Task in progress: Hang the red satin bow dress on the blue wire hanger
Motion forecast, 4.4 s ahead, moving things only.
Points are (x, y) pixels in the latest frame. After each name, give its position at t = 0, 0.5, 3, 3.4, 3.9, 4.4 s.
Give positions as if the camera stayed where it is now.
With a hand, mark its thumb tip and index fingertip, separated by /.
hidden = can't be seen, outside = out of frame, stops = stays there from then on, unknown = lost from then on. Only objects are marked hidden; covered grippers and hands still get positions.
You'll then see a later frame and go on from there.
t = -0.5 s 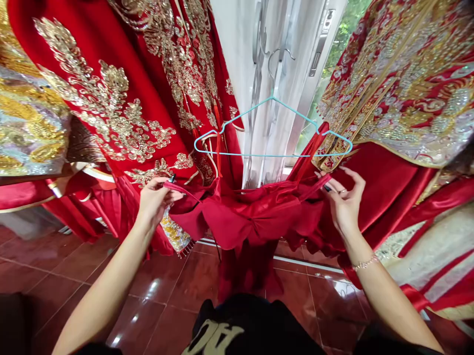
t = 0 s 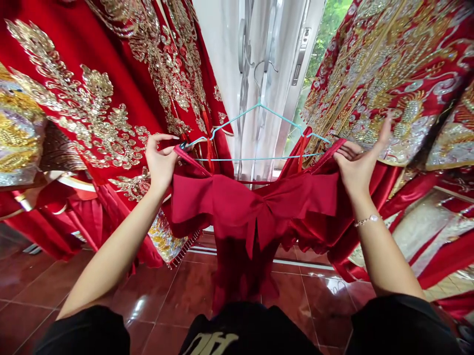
red satin bow dress: (252, 223) (250, 217) (255, 218) (247, 216) stops
left hand: (190, 144)/(171, 139) (209, 133)/(207, 116) (288, 158)/(296, 164) (215, 133)/(221, 118) (209, 144)/(221, 117) (212, 150)/(225, 119)

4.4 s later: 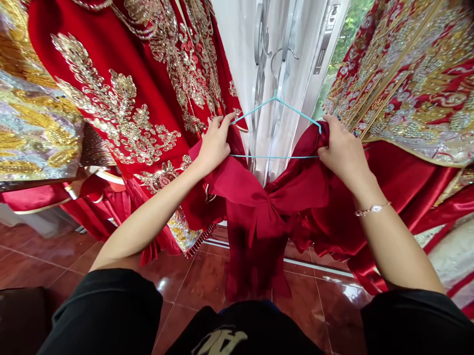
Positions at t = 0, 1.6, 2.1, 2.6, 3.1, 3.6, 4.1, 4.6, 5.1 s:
red satin bow dress: (261, 215) (261, 204) (264, 200) (259, 202) (258, 201) (261, 203) (259, 212) (259, 239) (264, 254)
left hand: (226, 147)/(240, 115) (212, 133)/(219, 117) (201, 125)/(208, 126) (206, 123)/(212, 129) (213, 113)/(217, 115) (195, 127)/(199, 130) (186, 152)/(194, 153) (198, 215)/(204, 219) (220, 238)/(221, 235)
right hand: (327, 148)/(323, 119) (329, 134)/(334, 132) (351, 130)/(351, 135) (340, 135)/(344, 135) (337, 137)/(338, 137) (343, 140)/(344, 144) (341, 163)/(357, 158) (311, 196)/(323, 185) (308, 214)/(305, 204)

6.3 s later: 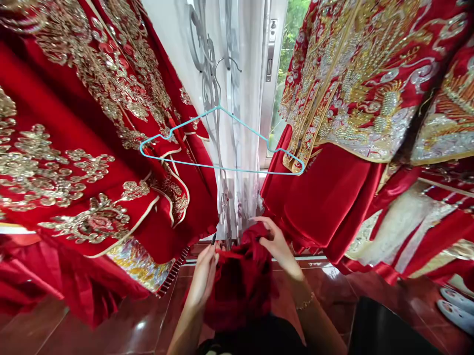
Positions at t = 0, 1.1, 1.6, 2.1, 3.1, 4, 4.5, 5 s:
red satin bow dress: (241, 280) (238, 287) (248, 267) (246, 265) (204, 260) (222, 252) (235, 253) (232, 252)
left hand: (223, 245)/(224, 248) (241, 255)/(241, 247) unknown
right hand: (260, 241)/(251, 222) (246, 248)/(234, 239) (302, 192)/(310, 167) (292, 168)/(296, 150) (279, 140)/(282, 145) (297, 178)/(294, 165) (281, 206)/(273, 205) (281, 204)/(282, 204)

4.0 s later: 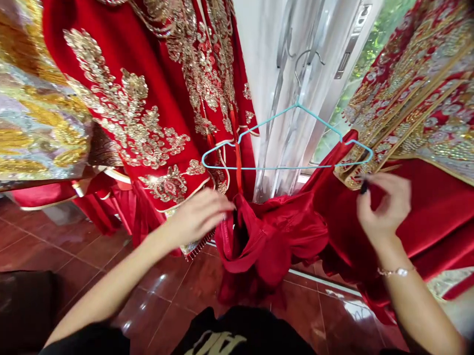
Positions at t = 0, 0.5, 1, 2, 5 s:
red satin bow dress: (265, 242) (267, 248) (265, 246) (261, 245) (290, 214)
left hand: (225, 211)/(234, 207) (230, 253)/(212, 249) (212, 224)/(213, 225) (196, 207)/(187, 204) (259, 270)/(287, 211)
right hand: (361, 192)/(364, 176) (321, 218)/(311, 214) (322, 216)/(323, 215) (320, 223)/(318, 217) (329, 159)/(334, 152)

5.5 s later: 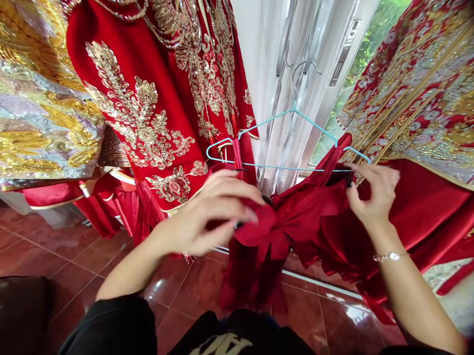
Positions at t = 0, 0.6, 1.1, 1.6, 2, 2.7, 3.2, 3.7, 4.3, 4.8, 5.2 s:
red satin bow dress: (270, 232) (268, 220) (270, 224) (271, 226) (273, 226) (266, 226) (269, 227) (265, 218) (264, 225) (272, 225) (266, 229)
right hand: (345, 182)/(348, 165) (368, 164)/(378, 155) (364, 147)/(372, 134) (377, 137)/(382, 126) (338, 125)/(343, 112) (325, 164)/(341, 132) (269, 146)/(254, 131) (255, 146)/(237, 137) (260, 155)/(245, 142) (241, 173)/(237, 160) (241, 183)/(239, 169)

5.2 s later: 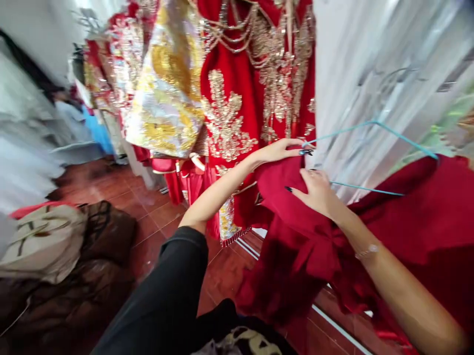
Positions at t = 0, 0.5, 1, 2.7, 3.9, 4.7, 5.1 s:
red satin bow dress: (304, 237) (297, 227) (304, 230) (307, 230) (298, 294) (295, 297) (289, 288)
left hand: (300, 153)/(307, 152) (283, 164)/(296, 170) (279, 157)/(282, 165) unknown

